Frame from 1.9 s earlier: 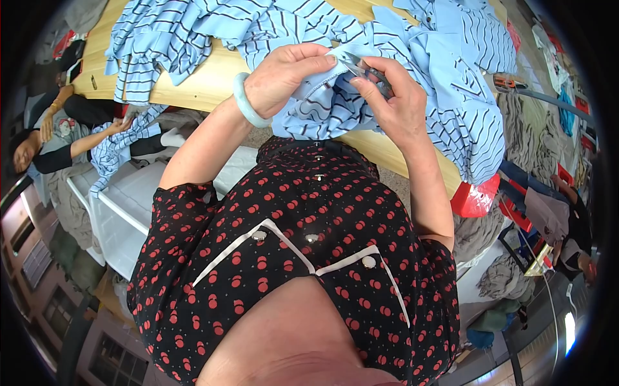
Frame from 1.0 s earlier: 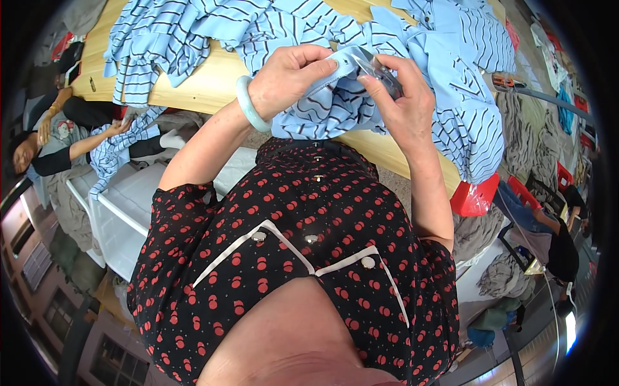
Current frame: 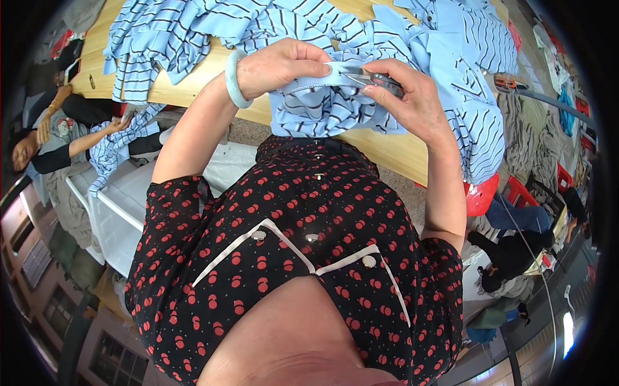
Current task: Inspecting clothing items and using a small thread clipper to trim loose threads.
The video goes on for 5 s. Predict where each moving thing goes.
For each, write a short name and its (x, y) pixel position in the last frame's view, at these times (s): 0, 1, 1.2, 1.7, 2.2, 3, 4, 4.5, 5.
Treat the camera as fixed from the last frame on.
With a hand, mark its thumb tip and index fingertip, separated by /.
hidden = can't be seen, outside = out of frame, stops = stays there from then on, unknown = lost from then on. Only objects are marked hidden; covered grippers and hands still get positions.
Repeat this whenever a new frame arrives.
small metal thread clipper: (375, 80) (399, 49) (364, 71) (371, 73) (365, 71) (386, 65) (385, 85) (407, 80) (415, 62)
light blue striped shirt: (329, 104) (336, 99) (327, 101) (327, 102) (327, 107) (332, 100) (321, 94) (332, 85) (341, 65)
left hand: (327, 73)/(330, 80) (323, 64)/(331, 70) (323, 53)/(332, 58) (327, 57)/(338, 64) (334, 63)/(341, 71) (323, 66)/(325, 76) (250, 71)/(254, 63) (267, 102)/(263, 92) (286, 78)/(288, 42)
right hand: (366, 92)/(366, 72) (383, 57)/(396, 36) (359, 82)/(368, 61) (360, 81)/(371, 66) (354, 78)/(363, 49) (368, 68)/(377, 46) (378, 95)/(379, 71) (397, 79)/(403, 74) (406, 45)/(400, 34)

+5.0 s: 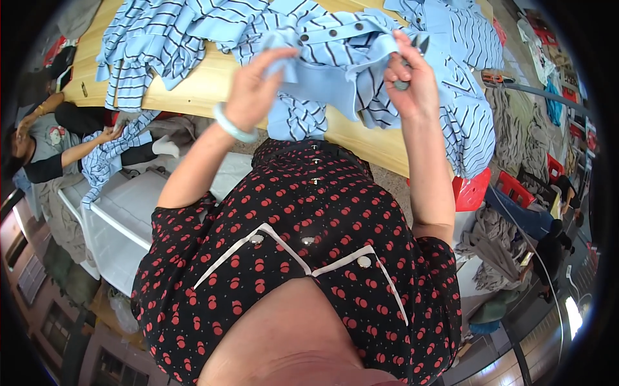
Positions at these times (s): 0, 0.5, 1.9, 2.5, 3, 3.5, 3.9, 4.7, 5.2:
small metal thread clipper: (410, 60) (401, 72) hidden hidden (429, 149) (348, 66) (332, 54) (333, 92) (357, 88)
light blue striped shirt: (334, 68) (330, 72) hidden (507, 116) (442, 94) stops
light blue striped shirt: (261, 29) (261, 29) (261, 29) (261, 29) (278, 69) (286, 73) (288, 78) (324, 53) (322, 61)
left hand: (288, 77)/(290, 42) (321, 81)/(309, 66) unknown
right hand: (401, 44)/(395, 34) (388, 65)/(381, 58) (451, 205)/(454, 186) (494, 167)/(493, 158) (425, 149)/(423, 143) (338, 70)/(341, 67) (321, 64)/(326, 61) (332, 98)/(330, 86) (350, 90)/(351, 76)

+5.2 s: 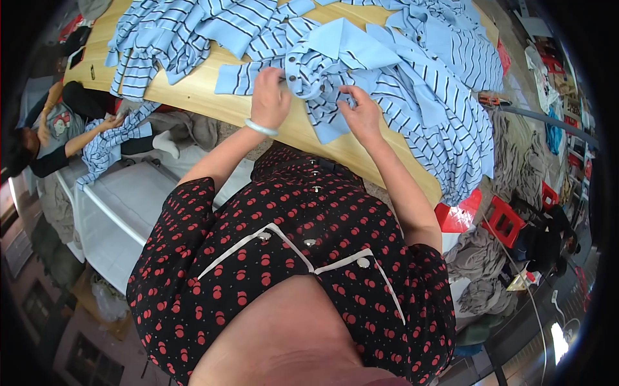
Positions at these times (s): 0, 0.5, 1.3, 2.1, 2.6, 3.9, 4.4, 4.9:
small metal thread clipper: (348, 100) (324, 83) (361, 61) (339, 86) (343, 87) (349, 87) (349, 88) (373, 73)
light blue striped shirt: (319, 72) (319, 66) (311, 69) (304, 78) (307, 80) (315, 83) (316, 83) (323, 88)
left hand: (287, 89)/(282, 75) (297, 75)/(299, 68) (310, 87)/(321, 81) (314, 81)/(325, 84) (318, 83)/(328, 85) (316, 76)/(323, 81) (319, 77)/(324, 84) (313, 78)/(316, 89)
right hand: (341, 101)/(344, 88) (311, 87)/(326, 71) (352, 75)/(349, 61) (336, 92)/(342, 79) (340, 92)/(344, 82) (337, 94)/(344, 77) (341, 94)/(348, 77) (354, 79)/(363, 61)

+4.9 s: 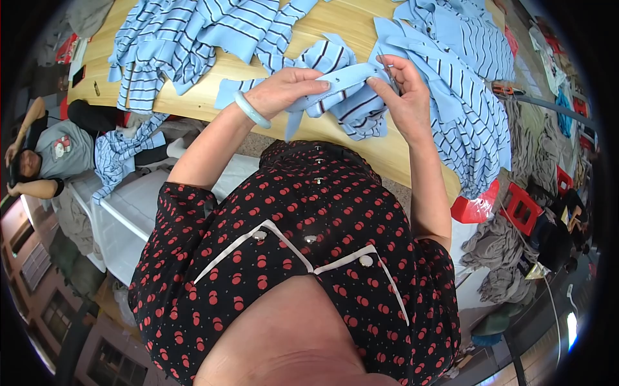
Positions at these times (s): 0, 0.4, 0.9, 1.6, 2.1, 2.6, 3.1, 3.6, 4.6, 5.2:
small metal thread clipper: (390, 74) (363, 82) (371, 86) (417, 86) (485, 161) (507, 180) (496, 180) (489, 162) (500, 175) (486, 184)
light blue striped shirt: (339, 92) (334, 91) (335, 91) (359, 97) (438, 161) (480, 205) (470, 196) (459, 182) (467, 196) (464, 203)
left hand: (328, 84)/(332, 94) (331, 72)/(340, 75) (338, 74)/(345, 76) (362, 92)/(366, 96) (463, 159)/(460, 163) (495, 187)/(494, 188) (486, 172)/(487, 171) (479, 157)/(477, 159) (472, 177)/(469, 174) (471, 181)/(470, 180)
right hand: (370, 82)/(378, 62) (358, 89)/(369, 71) (357, 90)/(364, 75) (396, 90)/(406, 74) (470, 161)/(482, 145) (500, 180)/(509, 166) (488, 185)/(497, 171) (482, 166)/(489, 153) (492, 178)/(500, 164) (479, 187)/(485, 177)

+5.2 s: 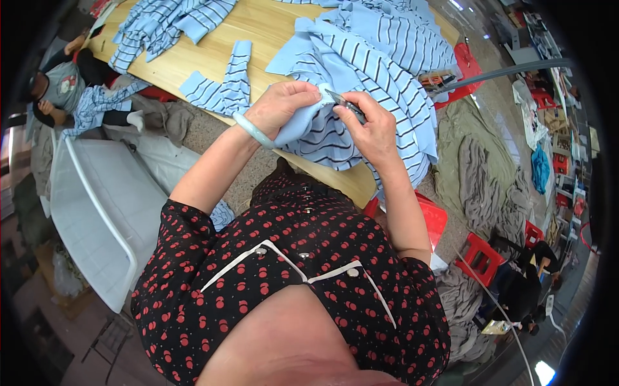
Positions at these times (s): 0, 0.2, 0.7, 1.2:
small metal thread clipper: (350, 108) (345, 103) (349, 95) hidden
light blue striped shirt: (319, 130) (311, 125) (289, 122) (289, 133)
left hand: (318, 96)/(322, 101) (318, 95)/(320, 98) (282, 91)/(287, 85) (232, 121)/(245, 112)
right hand: (339, 111)/(346, 99) (337, 105)/(342, 95) (334, 95)/(334, 90) (316, 124)/(326, 115)

